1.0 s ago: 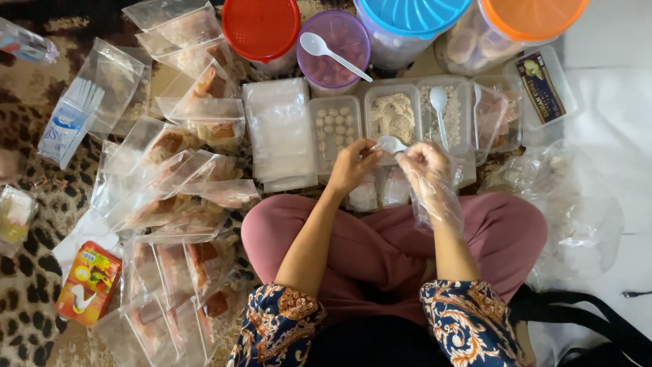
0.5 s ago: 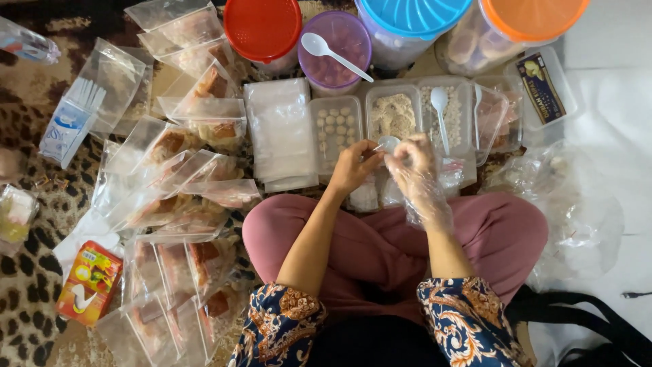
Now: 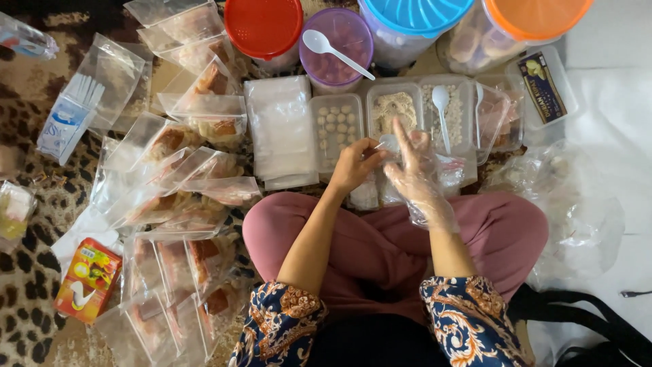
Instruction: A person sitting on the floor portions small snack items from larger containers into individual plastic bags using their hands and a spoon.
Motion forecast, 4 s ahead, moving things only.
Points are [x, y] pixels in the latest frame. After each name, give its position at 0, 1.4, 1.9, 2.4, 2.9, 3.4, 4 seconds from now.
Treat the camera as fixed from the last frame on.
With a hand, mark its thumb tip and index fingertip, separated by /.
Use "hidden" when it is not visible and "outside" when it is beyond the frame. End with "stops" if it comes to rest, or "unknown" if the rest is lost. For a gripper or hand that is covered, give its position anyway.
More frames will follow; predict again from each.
small clear plastic bag: [384, 151] [378, 137] [378, 148] [386, 159] [390, 155] [391, 154] [365, 127]
left hand: [386, 156]/[383, 153] [378, 139]/[377, 133] [390, 156]/[385, 138] [393, 176]/[387, 155] [395, 175]/[395, 143] [402, 176]/[398, 142] [374, 137]/[359, 119]
right hand: [388, 165]/[395, 119] [407, 158]/[412, 135] [426, 174]/[428, 173] [390, 162]/[394, 166] [400, 159]/[403, 163] [403, 159]/[407, 166] [433, 174]/[432, 177]

